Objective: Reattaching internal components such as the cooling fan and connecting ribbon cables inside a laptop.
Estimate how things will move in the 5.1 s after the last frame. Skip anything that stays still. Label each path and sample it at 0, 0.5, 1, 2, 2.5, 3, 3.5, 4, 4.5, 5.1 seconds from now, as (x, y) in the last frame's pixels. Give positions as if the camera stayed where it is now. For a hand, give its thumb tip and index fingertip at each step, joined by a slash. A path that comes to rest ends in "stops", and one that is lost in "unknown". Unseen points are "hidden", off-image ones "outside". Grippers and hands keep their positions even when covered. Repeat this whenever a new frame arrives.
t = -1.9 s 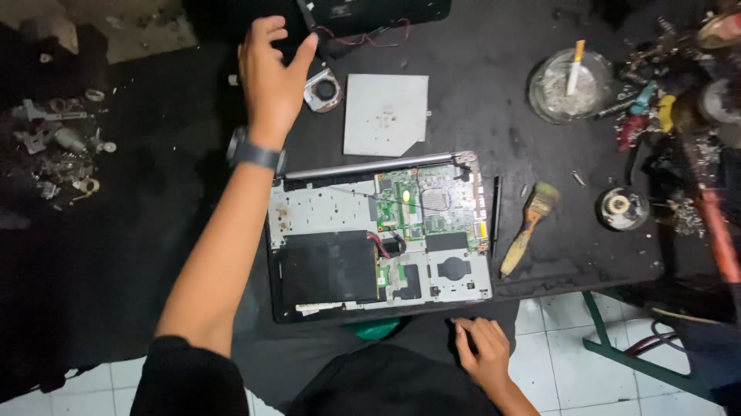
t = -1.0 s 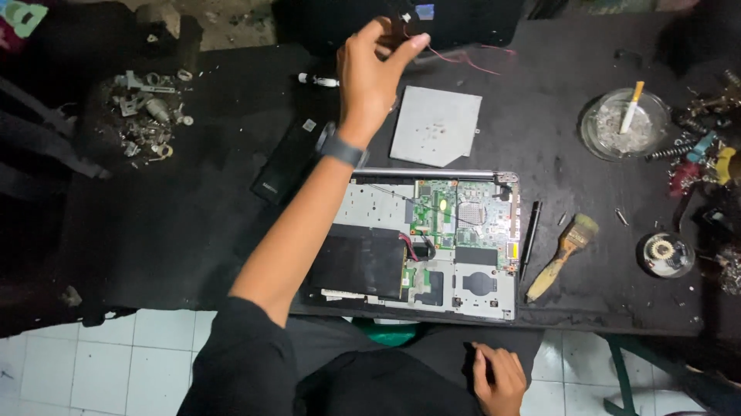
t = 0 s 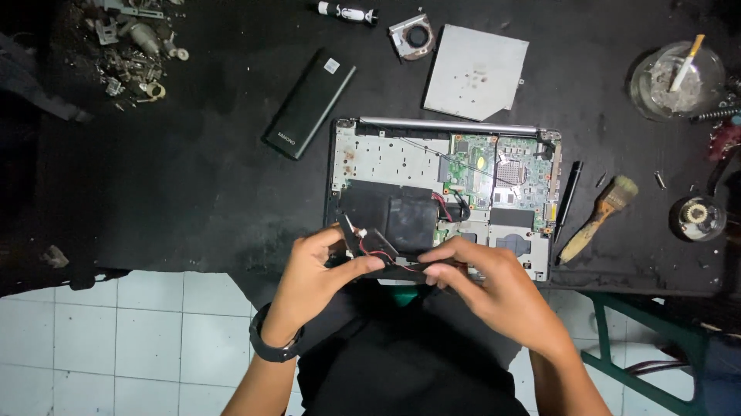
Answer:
black laptop speaker assembly with red wires: (380, 250) (407, 220) (391, 225) (387, 229) (385, 230) (387, 229) (388, 230) (389, 226) (384, 218) (559, 279)
left hand: (381, 259)/(374, 255) (393, 221)/(391, 197) (346, 239)/(321, 212) (330, 235)/(328, 210) (330, 236)/(329, 212) (330, 236)/(329, 213) (331, 236)/(328, 214) (332, 236)/(328, 208) (332, 235)/(330, 206) (528, 270)/(519, 262)
right hand: (431, 273)/(421, 262) (451, 227)/(447, 219) (426, 280)/(420, 246) (356, 260)/(355, 257) (365, 259)/(358, 263) (367, 259)/(360, 266) (369, 261)/(358, 267) (401, 254)/(387, 246) (385, 230)/(400, 227) (597, 290)/(562, 280)

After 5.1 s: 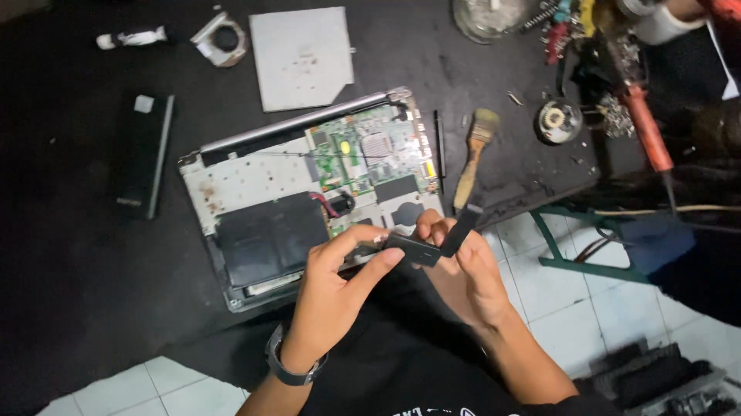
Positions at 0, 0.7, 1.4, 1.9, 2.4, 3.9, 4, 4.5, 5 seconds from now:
black laptop speaker assembly with red wires: (426, 250) (427, 244) (449, 226) (438, 204) (433, 200) (437, 205) (439, 201) (449, 206) (452, 201)
left hand: (397, 252)/(391, 245) (413, 240)/(418, 245) (421, 229)/(425, 232) (419, 216)/(420, 215) (413, 217)/(416, 215) (408, 245)/(417, 234) (396, 240)/(409, 239) (392, 226)/(397, 216) (390, 225)/(396, 219)
right hand: (458, 249)/(433, 247) (436, 252)/(430, 226) (451, 223)/(444, 212) (441, 201)/(438, 193) (437, 198)/(433, 189) (451, 208)/(452, 203) (458, 204)/(451, 205) (459, 213)/(476, 192) (454, 202)/(459, 197)

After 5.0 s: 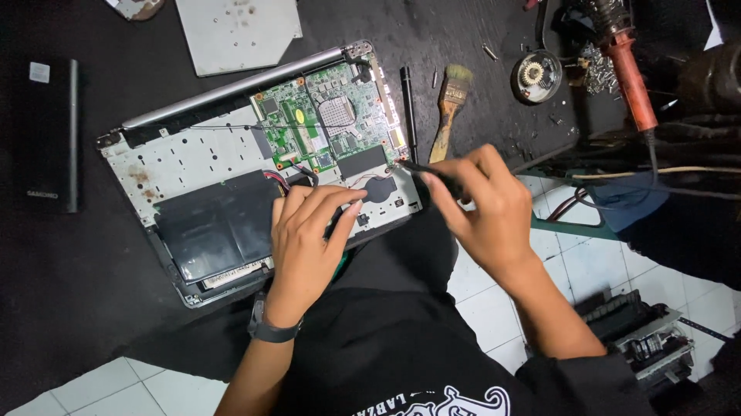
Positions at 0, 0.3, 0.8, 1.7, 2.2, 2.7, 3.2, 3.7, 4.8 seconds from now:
black laptop speaker assembly with red wires: (426, 173) (418, 185) (408, 186) (406, 190) (404, 192) (408, 192) (407, 200) (394, 208) (410, 187)
left hand: (358, 205)/(364, 197) (368, 214)/(366, 196) (383, 235)/(373, 225) (368, 221)/(363, 220) (367, 220)/(363, 215) (362, 219)/(371, 201) (391, 234)/(400, 215) (377, 222)/(390, 220) (381, 304)/(395, 260)
right hand: (428, 174)/(433, 168) (429, 182)/(438, 171) (420, 188)/(430, 192) (412, 185)/(420, 175) (411, 194)/(419, 178) (421, 177)/(405, 169) (423, 163)/(395, 166) (412, 182)/(401, 178) (476, 210)/(441, 200)

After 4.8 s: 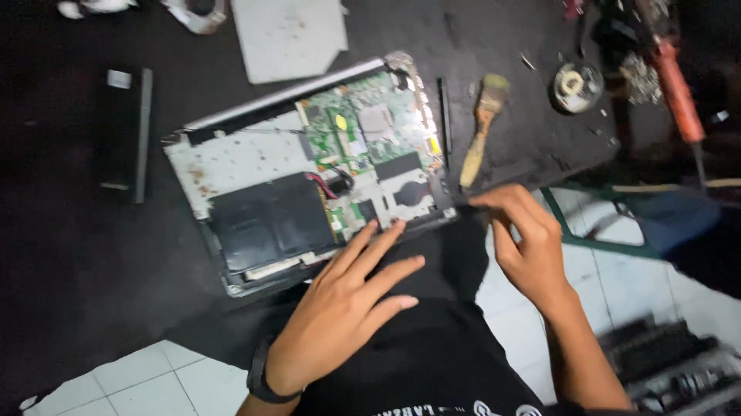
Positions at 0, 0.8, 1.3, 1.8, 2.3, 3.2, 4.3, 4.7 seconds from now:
left hand: (411, 302)/(426, 261) (221, 342)/(196, 351) (236, 340)/(209, 342) (235, 338)/(209, 344) (234, 341)/(207, 341) (235, 340)/(208, 341) (64, 311)/(106, 299) (205, 15)/outside
right hand: (508, 217)/(472, 206) (451, 237)/(454, 227) (450, 235)/(454, 231) stops

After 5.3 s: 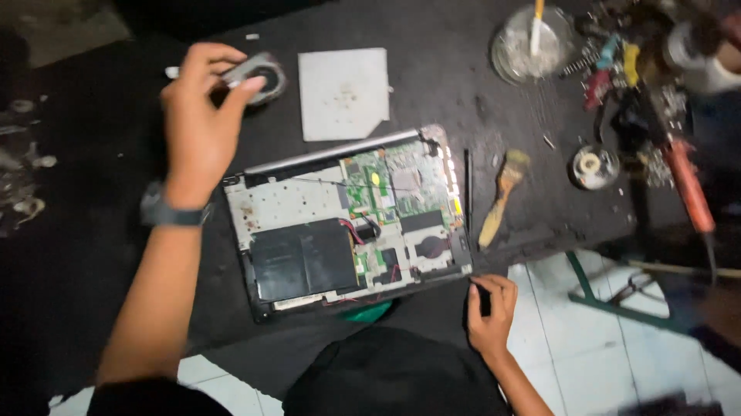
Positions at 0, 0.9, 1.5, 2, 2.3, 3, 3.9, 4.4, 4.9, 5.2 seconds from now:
small silver cooling fan: (257, 80) (436, 236) (436, 244) (433, 241) (434, 236) (433, 237) (435, 236) (436, 238) (430, 236) (428, 240)
left hand: (259, 79)/(241, 62) (455, 232)/(450, 220) (449, 234)/(453, 231) (443, 224)/(445, 222) (446, 223)/(445, 217) (441, 232)/(444, 220) (439, 234)/(443, 223) (437, 236)/(442, 224) (437, 235)/(435, 212) (440, 240)/(433, 231)
right hand: (475, 288)/(472, 280) (464, 226)/(462, 219) (467, 233)/(467, 212) (460, 225)/(457, 220) (456, 217)/(456, 219) (451, 224)/(456, 231) (459, 223)/(455, 216) (460, 222)/(455, 218) (457, 219)/(458, 218) (479, 238)/(475, 233)

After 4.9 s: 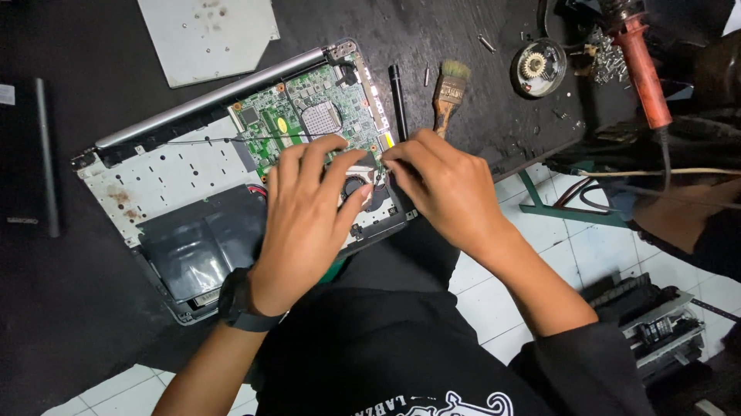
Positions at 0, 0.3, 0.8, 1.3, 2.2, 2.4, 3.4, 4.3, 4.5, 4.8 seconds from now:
small silver cooling fan: (364, 187) (361, 193) (344, 177) (363, 197) (369, 200) (369, 197) (368, 197) (365, 203) stops
left hand: (368, 187)/(360, 158) (370, 193)/(361, 182) (345, 162)/(347, 162) (360, 189)/(365, 179) (370, 204)/(365, 178) (370, 209)/(366, 177) (371, 208)/(364, 175) (272, 169)/(268, 145) (176, 66)/(179, 55) (188, 34)/(181, 33)
right hand: (390, 162)/(390, 160) (417, 181)/(412, 175) (396, 219)/(357, 205) (395, 227)/(403, 219) (420, 216)/(404, 217) (430, 216)/(405, 217) (451, 225)/(402, 214) (415, 132)/(428, 116) (400, 111)/(425, 113) (396, 111)/(419, 116)

